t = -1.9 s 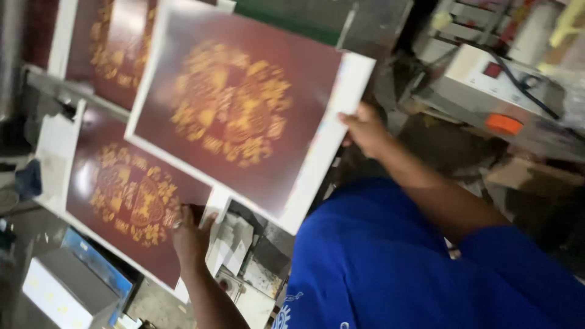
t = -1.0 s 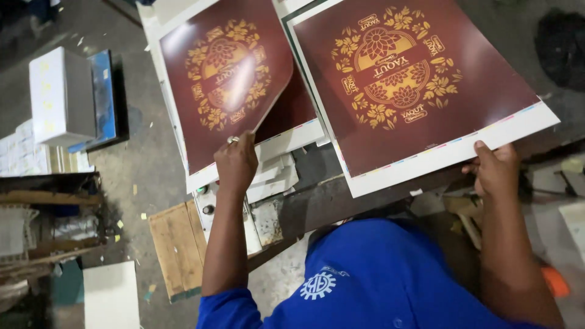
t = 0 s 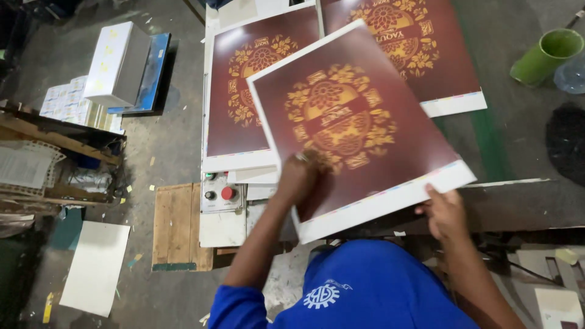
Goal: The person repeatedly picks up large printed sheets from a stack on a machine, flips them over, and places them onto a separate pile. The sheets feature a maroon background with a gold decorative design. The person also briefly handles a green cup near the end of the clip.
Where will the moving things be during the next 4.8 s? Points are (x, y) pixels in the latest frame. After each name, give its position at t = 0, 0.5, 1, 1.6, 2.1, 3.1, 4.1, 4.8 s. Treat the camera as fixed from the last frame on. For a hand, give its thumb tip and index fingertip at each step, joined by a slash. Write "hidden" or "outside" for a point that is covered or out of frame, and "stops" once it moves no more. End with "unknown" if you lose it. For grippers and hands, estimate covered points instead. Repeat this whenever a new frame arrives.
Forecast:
maroon and gold printed sheet: (340, 117) (404, 117) (398, 107) (369, 65) (369, 65) (369, 65) (369, 65) hidden
maroon and gold printed sheet: (256, 69) (256, 69) (256, 69) (266, 92) (313, 120) (419, 123) (393, 62) outside
maroon and gold printed sheet: hidden hidden hidden (220, 52) (220, 52) (241, 77) (247, 58) (296, 53)
left hand: (317, 165)/(315, 158) (288, 159)/(283, 142) (271, 146)/(275, 143) (301, 178)/(303, 165) (364, 193)/(364, 190) (265, 131)/(266, 129) (281, 159)/(282, 150) (372, 175)/(369, 167)
right hand: (428, 187)/(428, 179) (504, 205)/(506, 199) (501, 208)/(502, 203) (471, 182)/(479, 172) (404, 189)/(401, 183) (511, 214)/(518, 204) (468, 135)/(468, 133) (387, 175)/(379, 164)

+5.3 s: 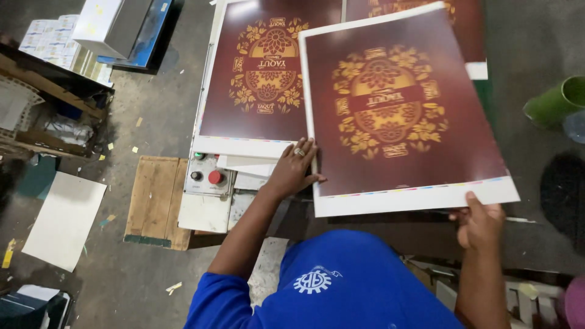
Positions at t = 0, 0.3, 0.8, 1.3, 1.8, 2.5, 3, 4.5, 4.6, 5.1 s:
maroon and gold printed sheet: (388, 101) (404, 119) (399, 133) (401, 109) (402, 36) outside outside hidden hidden hidden
maroon and gold printed sheet: (270, 66) (270, 66) (270, 66) (270, 66) (266, 63) (261, 52) (308, 85) (393, 21) (401, 8) outside
maroon and gold printed sheet: hidden hidden hidden hidden hidden (311, 112) (311, 112) (261, 53) (264, 48) (269, 17)
left hand: (320, 176)/(314, 147) (315, 171)/(308, 139) (317, 159)/(315, 133) (297, 156)/(292, 136) (284, 146)/(287, 142) (273, 130)/(276, 121) (360, 189)/(360, 172) (292, 146)/(292, 143) (292, 149)/(293, 149) (296, 145)/(295, 143)
right hand: (467, 193)/(469, 185) (488, 217)/(495, 206) (492, 230)/(500, 219) (478, 208)/(480, 202) (469, 120)/(471, 114) (421, 126)/(421, 117) (373, 173)/(362, 180) (452, 102)/(455, 94) (461, 87)/(462, 80) (455, 15)/(457, 9)

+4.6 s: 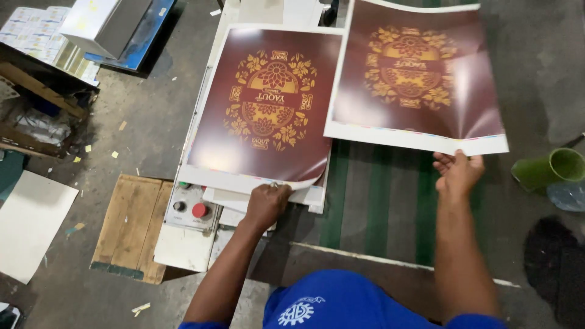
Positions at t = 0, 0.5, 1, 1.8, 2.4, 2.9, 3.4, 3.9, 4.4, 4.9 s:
maroon and gold printed sheet: (411, 69) (412, 7) outside outside hidden hidden hidden hidden hidden hidden
maroon and gold printed sheet: (271, 99) (281, 70) (263, 45) (422, 87) (414, 35) (429, 27) (429, 27) (429, 27) hidden hidden
maroon and gold printed sheet: hidden hidden hidden (268, 89) (275, 89) (299, 90) (410, 146) (433, 127) (451, 71) (451, 71)
maroon and gold printed sheet: hidden hidden hidden hidden hidden (211, 128) (211, 128) (280, 106) (291, 104) (344, 150)
left hand: (286, 193)/(287, 193) (291, 190)/(290, 187) (284, 169)/(289, 152) (297, 196)/(289, 163) (288, 178)/(280, 181) (329, 190)/(327, 184) (303, 214)/(291, 176) (277, 183)/(276, 183) (294, 194)/(296, 183) (340, 221)/(341, 210)
right hand: (459, 150)/(461, 142) (459, 74)/(461, 68) (405, 124)/(403, 119) (485, 174)/(489, 166) (463, 111)/(456, 114) (369, 200)/(365, 181) (456, 225)/(461, 214) (464, 199)/(465, 194) (431, 176)/(436, 168) (404, 216)/(404, 208)

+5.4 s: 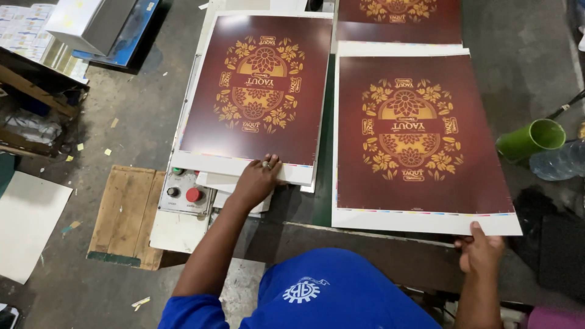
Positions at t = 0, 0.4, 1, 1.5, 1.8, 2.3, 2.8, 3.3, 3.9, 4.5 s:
maroon and gold printed sheet: (409, 130) (399, 114) (395, 60) (395, 60) (395, 60) (395, 60) (395, 60) hidden hidden hidden
maroon and gold printed sheet: (259, 84) (263, 84) (267, 79) (259, 143) (293, 160) (401, 120) (440, 100) (420, 56) (404, 10) outside
maroon and gold printed sheet: hidden hidden hidden (200, 118) (200, 118) (200, 118) (200, 118) (268, 68) (278, 45) (278, 29)
left hand: (283, 183)/(278, 161) (281, 181)/(278, 168) (278, 162)/(269, 163) (313, 185)/(309, 175) (358, 236)/(356, 222) (298, 191)/(286, 161) (286, 180)/(284, 167) (282, 172)/(285, 169) (285, 170)/(287, 165) (279, 155)/(282, 142)
right hand: (474, 223)/(476, 219) (448, 206)/(447, 202) (437, 174)/(445, 167) (382, 209)/(380, 195) (363, 213)/(352, 212) (461, 219)/(463, 213) (487, 194)/(491, 186) (473, 144)/(477, 136) (456, 82)/(455, 78) (395, 106)/(392, 101)

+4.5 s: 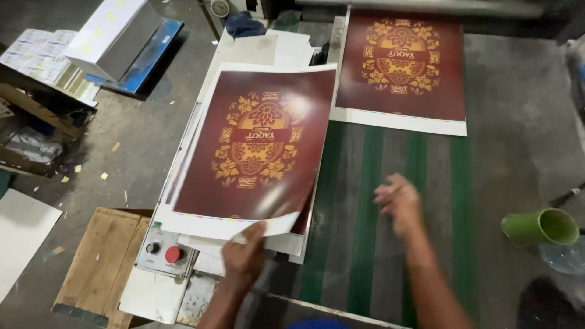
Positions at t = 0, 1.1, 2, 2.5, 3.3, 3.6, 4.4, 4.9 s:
maroon and gold printed sheet: (259, 140) (385, 189) (411, 115) (411, 115) hidden hidden hidden hidden
maroon and gold printed sheet: hidden (251, 152) (249, 161) (277, 211) (401, 212) (396, 160) (410, 103) (410, 103)
maroon and gold printed sheet: hidden hidden hidden (174, 208) (174, 208) (245, 194) (269, 216) (384, 213)
left hand: (259, 236)/(263, 224) (260, 259)/(258, 241) (254, 247)/(252, 248) (329, 325)/(332, 318) (249, 257)/(253, 241) (246, 259)/(251, 256) (318, 293)/(322, 276) (271, 276)/(261, 242)
right hand: (391, 186)/(390, 177) (440, 261)/(445, 254) (404, 256)/(402, 241) (344, 288)/(335, 273) (454, 313)/(458, 306) (443, 241)/(442, 235) (350, 279)/(343, 267) (445, 305)/(447, 295)

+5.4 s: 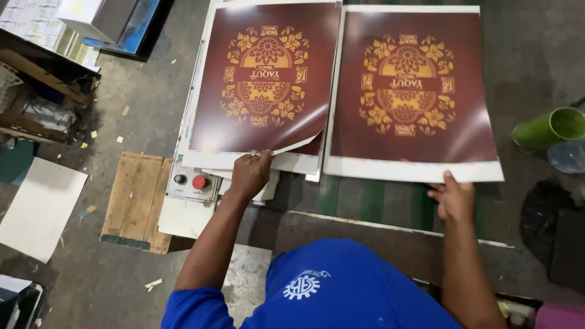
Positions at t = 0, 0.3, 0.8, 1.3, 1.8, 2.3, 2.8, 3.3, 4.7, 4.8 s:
maroon and gold printed sheet: (408, 85) (411, 49) (411, 21) (411, 21) (411, 21) hidden hidden hidden hidden hidden
maroon and gold printed sheet: (265, 76) (264, 73) (303, 112) (390, 127) (405, 127) (408, 88) (408, 88) (408, 88) hidden hidden
maroon and gold printed sheet: hidden hidden (263, 74) (263, 74) (263, 74) (265, 84) (311, 128) (401, 153) (406, 92) (406, 92)
maroon and gold printed sheet: hidden hidden hidden hidden hidden hidden (216, 100) (216, 100) (301, 137) (303, 140)
left hand: (269, 159)/(270, 153) (267, 167)/(268, 163) (349, 204)/(346, 189) (286, 175)/(275, 146) (280, 173)/(275, 158) (264, 163)/(266, 156) (349, 235)/(347, 219) (291, 178)/(279, 147) (353, 232)/(352, 223) (353, 237)/(349, 226)
right hand: (446, 172)/(447, 168) (444, 133)/(436, 133) (355, 191)/(345, 190) (450, 218)/(451, 212) (450, 222)/(453, 216) (438, 190)/(438, 182) (371, 214)/(367, 209) (465, 261)/(471, 252) (363, 228)/(356, 221) (368, 221)/(360, 217)

